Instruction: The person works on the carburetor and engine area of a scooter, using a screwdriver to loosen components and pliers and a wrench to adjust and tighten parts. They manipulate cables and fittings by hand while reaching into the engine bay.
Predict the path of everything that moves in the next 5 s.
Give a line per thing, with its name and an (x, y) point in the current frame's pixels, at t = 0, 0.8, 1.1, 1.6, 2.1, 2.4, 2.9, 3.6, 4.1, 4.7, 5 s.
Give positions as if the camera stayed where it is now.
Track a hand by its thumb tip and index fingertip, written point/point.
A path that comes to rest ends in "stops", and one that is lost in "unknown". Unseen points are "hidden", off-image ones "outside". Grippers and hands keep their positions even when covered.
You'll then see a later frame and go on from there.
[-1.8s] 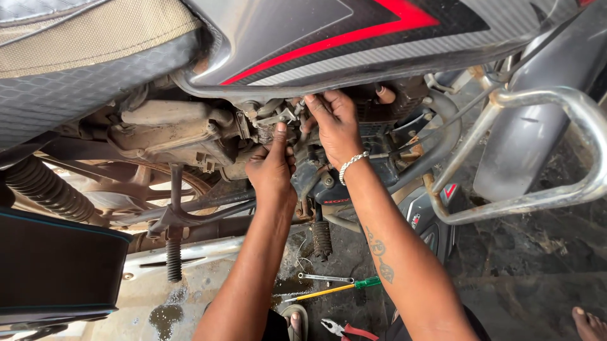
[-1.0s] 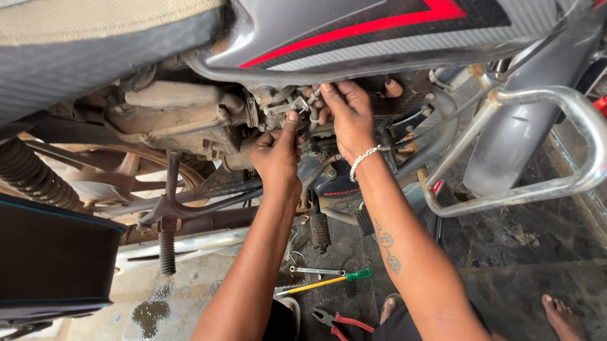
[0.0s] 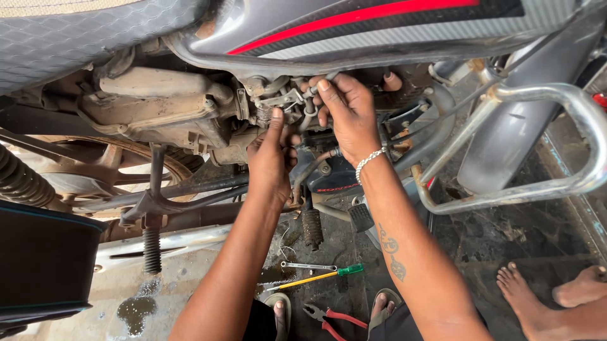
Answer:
grey throttle cable: (321, 83) (306, 91) (310, 88) (313, 83) (312, 82) (319, 85) (324, 85) (307, 84) (303, 81) (303, 85) (310, 82)
left hand: (275, 111)/(290, 128) (285, 108)/(287, 131) (286, 109)/(287, 132) (284, 104)/(285, 127) (283, 103)/(283, 127) (300, 117)/(283, 128) (308, 111)/(297, 98) (292, 105)/(281, 101) (288, 103)/(280, 98) (288, 102)/(279, 94) (299, 108)/(280, 93)
right hand: (319, 83)/(309, 85) (312, 81)/(305, 85) (317, 77)/(306, 86) (325, 72)/(311, 75) (325, 68)/(312, 78) (334, 73)/(320, 82) (338, 78)/(321, 84) (310, 78)/(301, 74) (306, 70)/(301, 78) (311, 72)/(301, 81) (315, 76)/(304, 84)

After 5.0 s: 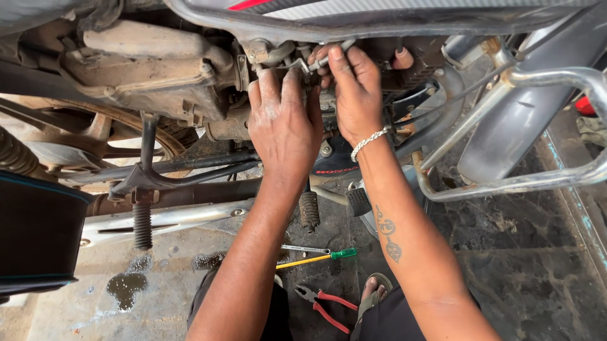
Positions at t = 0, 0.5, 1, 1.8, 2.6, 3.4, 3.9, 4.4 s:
grey throttle cable: (327, 58) (323, 62) (324, 63) (324, 59) (315, 55) (321, 61) (322, 61) (313, 61)
left hand: (313, 87)/(294, 69) (313, 100)/(296, 85) (307, 101)/(296, 84) (305, 95)/(289, 81) (300, 78)/(291, 50) (305, 77)/(301, 47) (288, 103)/(302, 115) (268, 96)/(290, 113)
right hand: (334, 51)/(320, 60) (332, 50)/(313, 54) (344, 48)/(316, 65) (343, 43)/(317, 60) (325, 44)/(313, 58) (329, 49)/(316, 62) (329, 45)/(314, 60) (320, 46)/(305, 60)

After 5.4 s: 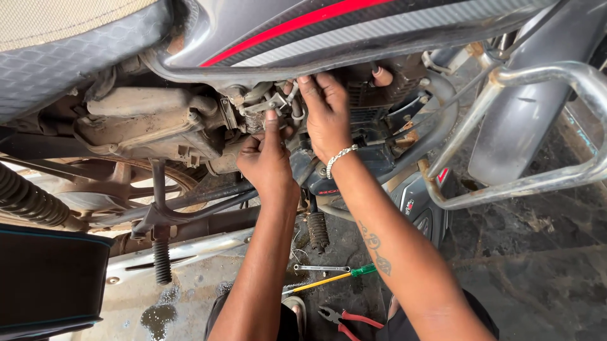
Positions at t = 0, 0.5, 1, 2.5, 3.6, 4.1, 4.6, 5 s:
grey throttle cable: (293, 92) (326, 96) (327, 95) (331, 97) (319, 102) (348, 84) (352, 100) (348, 100)
left hand: (270, 113)/(280, 132) (266, 119)/(290, 133) (289, 135)/(272, 118) (287, 133)/(282, 125) (288, 129)/(280, 128) (280, 131)/(281, 130) (290, 134)/(290, 129) (292, 132)/(286, 131)
right hand: (299, 77)/(290, 80) (316, 106)/(304, 112) (312, 106)/(307, 107) (314, 112)/(318, 116) (310, 120)/(331, 98) (298, 144)/(299, 136) (300, 139)/(302, 132) (297, 136)/(298, 130)

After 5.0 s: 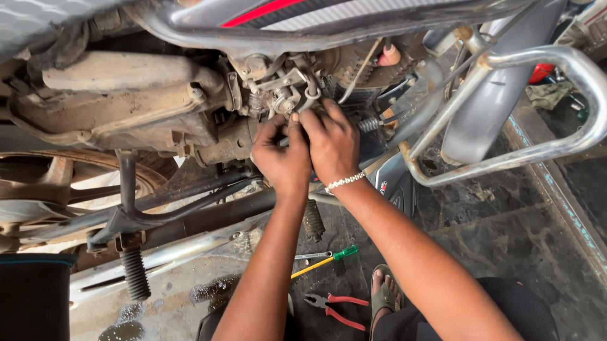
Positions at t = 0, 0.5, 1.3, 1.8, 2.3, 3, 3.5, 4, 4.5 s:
left hand: (294, 118)/(286, 118) (288, 114)/(285, 114) (287, 114)/(284, 119) (291, 116)/(286, 118) (291, 120)/(289, 118) (301, 150)/(294, 123) (298, 148)/(295, 141) (299, 148)/(295, 140) (301, 152)/(291, 118)
right hand: (302, 121)/(304, 115) (305, 122)/(304, 111) (301, 113)/(304, 111) (300, 115)/(304, 110) (303, 127)/(297, 113) (295, 128)/(298, 122) (287, 120)/(292, 118) stops

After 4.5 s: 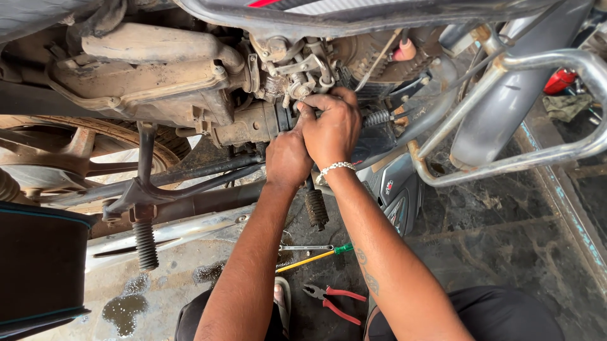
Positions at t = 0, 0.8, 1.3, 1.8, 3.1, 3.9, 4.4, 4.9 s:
grey throttle cable: (371, 71) (371, 67) (366, 65) (365, 67) (367, 56) (368, 58) stops
left hand: (311, 141)/(305, 107) (312, 128)/(308, 110) (301, 103)/(291, 99) (301, 98)/(294, 101) (296, 96)/(294, 95) (296, 96)/(296, 94) (295, 98)/(292, 92) (300, 93)/(296, 93)
right hand: (301, 105)/(308, 102) (306, 107)/(307, 96) (305, 101)/(306, 93) (320, 124)/(309, 97) (304, 97)/(322, 94) (306, 94)/(319, 92) stops

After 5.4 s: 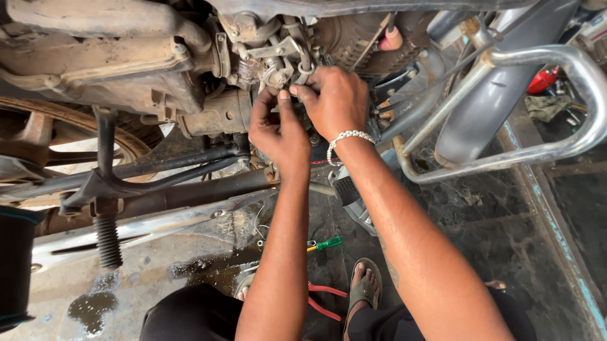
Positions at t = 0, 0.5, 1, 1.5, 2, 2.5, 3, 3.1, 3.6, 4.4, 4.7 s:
grey throttle cable: (364, 52) (369, 51) (375, 47) (370, 50) (370, 53) (368, 51) (365, 54) (365, 55) (369, 53) (384, 61) (388, 75)
left hand: (282, 92)/(277, 90) (278, 97)/(274, 96) (283, 95)/(282, 93) (284, 95)/(279, 93) (282, 100)/(277, 96) (276, 100)/(271, 94) (278, 97)/(275, 93) (279, 99)/(278, 94) (283, 97)/(282, 94) (300, 121)/(292, 114) (234, 84)/(232, 87)
right hand: (292, 86)/(306, 87) (291, 92)/(307, 85) (294, 91)/(307, 83) (293, 88)/(313, 85) (293, 95)/(302, 85) (289, 95)/(307, 87) (289, 95)/(305, 87) (290, 94)/(305, 87) (292, 96)/(307, 88) (320, 143)/(337, 120) (353, 170)/(378, 157)

